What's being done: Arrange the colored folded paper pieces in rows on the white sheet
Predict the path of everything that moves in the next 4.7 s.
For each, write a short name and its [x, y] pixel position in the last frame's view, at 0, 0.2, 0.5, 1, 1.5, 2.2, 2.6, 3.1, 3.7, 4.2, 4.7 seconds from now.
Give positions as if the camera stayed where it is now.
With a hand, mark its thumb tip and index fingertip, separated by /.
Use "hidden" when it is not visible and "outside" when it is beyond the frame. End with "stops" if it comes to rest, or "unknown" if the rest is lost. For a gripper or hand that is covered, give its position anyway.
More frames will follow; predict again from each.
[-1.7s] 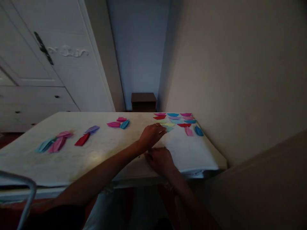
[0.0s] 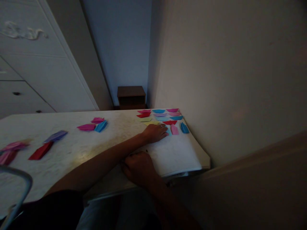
blue folded paper boat: [101, 127] [101, 127] [101, 127] [101, 127] [101, 127] [101, 127] [103, 128] [114, 133] [154, 132] [160, 130] [160, 130]
left hand: [168, 135]/[166, 132] [166, 133]/[168, 128] [156, 132]/[156, 135] [123, 170]/[130, 173] [49, 187]/[70, 187] [22, 176]/[34, 177] [27, 169]/[35, 174] [24, 171]/[31, 175] [25, 170]/[32, 176] [30, 167]/[34, 174] [30, 167]/[35, 174]
right hand: [121, 165]/[126, 166] [122, 164]/[126, 166] [122, 164]/[128, 166] [96, 200]/[114, 199] outside outside/[35, 202] [92, 134]/[101, 125] [107, 143]/[109, 139] [152, 143]/[149, 136] [153, 139]/[154, 132] [153, 140]/[156, 134]

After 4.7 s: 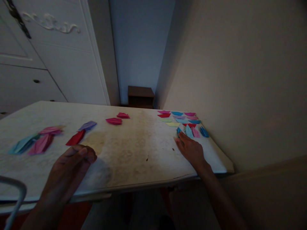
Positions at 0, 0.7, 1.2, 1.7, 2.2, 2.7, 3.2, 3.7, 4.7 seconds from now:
red folded paper boat: [76, 138] [76, 138] [76, 138] [76, 138] [76, 138] [76, 138] [76, 138] [72, 152] [131, 133]
left hand: [88, 149]/[86, 156] [89, 150]/[87, 157] [87, 150]/[85, 157] [89, 150]/[85, 157] [88, 150]/[87, 156] [84, 148]/[82, 151] [77, 144]/[76, 137] [71, 158]/[72, 150] [136, 128]/[132, 129]
right hand: [177, 139]/[177, 134] [186, 137]/[188, 131] [188, 138]/[187, 135] [188, 139]/[187, 135] [178, 146]/[174, 146] [174, 150]/[171, 149] [173, 152]/[172, 149] [174, 153]/[172, 150] [174, 150]/[171, 152]

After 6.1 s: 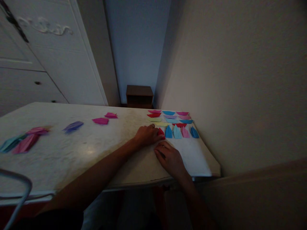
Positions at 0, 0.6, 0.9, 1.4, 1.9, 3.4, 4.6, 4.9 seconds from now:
magenta folded paper boat: [101, 121] [101, 121] [101, 121] [101, 121] [100, 123] [157, 135] [150, 131] [151, 130]
left hand: [164, 137]/[157, 134] [161, 136]/[158, 128] [146, 142]/[144, 141] [88, 164]/[73, 175] [75, 159]/[63, 171] [80, 156]/[68, 171] stops
right hand: [156, 150]/[154, 152] [157, 150]/[154, 152] [156, 150]/[154, 152] [139, 150]/[139, 151] [103, 125]/[99, 116] [155, 142]/[156, 133] [141, 142]/[148, 134] [142, 142]/[149, 130]

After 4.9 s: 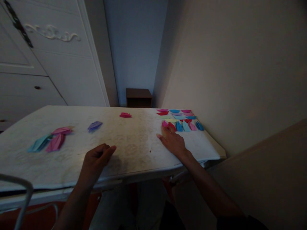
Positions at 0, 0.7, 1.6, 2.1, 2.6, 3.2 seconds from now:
pink folded paper boat: [56, 142] [56, 142] [56, 142] [55, 149] [55, 157] [96, 142]
left hand: [114, 147]/[105, 161] [114, 147]/[105, 161] [57, 149]/[45, 147] [54, 152]/[46, 147] [56, 160]/[50, 155] [98, 146]/[96, 143]
right hand: [159, 135]/[163, 125] [156, 142]/[155, 139] [150, 152]/[158, 158] [151, 153]/[157, 157] [151, 153]/[156, 157] [149, 153]/[156, 160]

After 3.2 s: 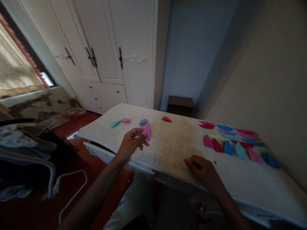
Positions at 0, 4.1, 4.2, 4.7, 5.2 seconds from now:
pink folded paper boat: [147, 132] [290, 181] stops
left hand: [149, 135]/[146, 133] outside outside [180, 143]/[170, 150] [158, 141]/[154, 150]
right hand: [185, 159]/[191, 170] [164, 168]/[168, 170] [163, 163]/[167, 165] [171, 121]/[169, 118] [164, 120]/[165, 121]

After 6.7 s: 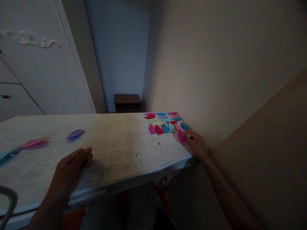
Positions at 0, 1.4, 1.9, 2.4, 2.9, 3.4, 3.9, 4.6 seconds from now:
turquoise folded paper boat: [8, 156] [8, 156] [8, 156] [8, 156] [4, 163] [3, 166] [37, 160] [151, 129]
left hand: [91, 149]/[88, 163] [93, 148]/[89, 162] [93, 148]/[89, 163] [92, 150]/[88, 166] [7, 164]/outside outside [31, 168]/[27, 163] [153, 133]/[151, 136]
right hand: [183, 135]/[180, 133] [185, 140]/[182, 135] [162, 143]/[160, 147] [135, 152]/[135, 157] [134, 153]/[136, 155] [135, 153]/[138, 153] [134, 154]/[136, 155] [138, 153]/[138, 157]

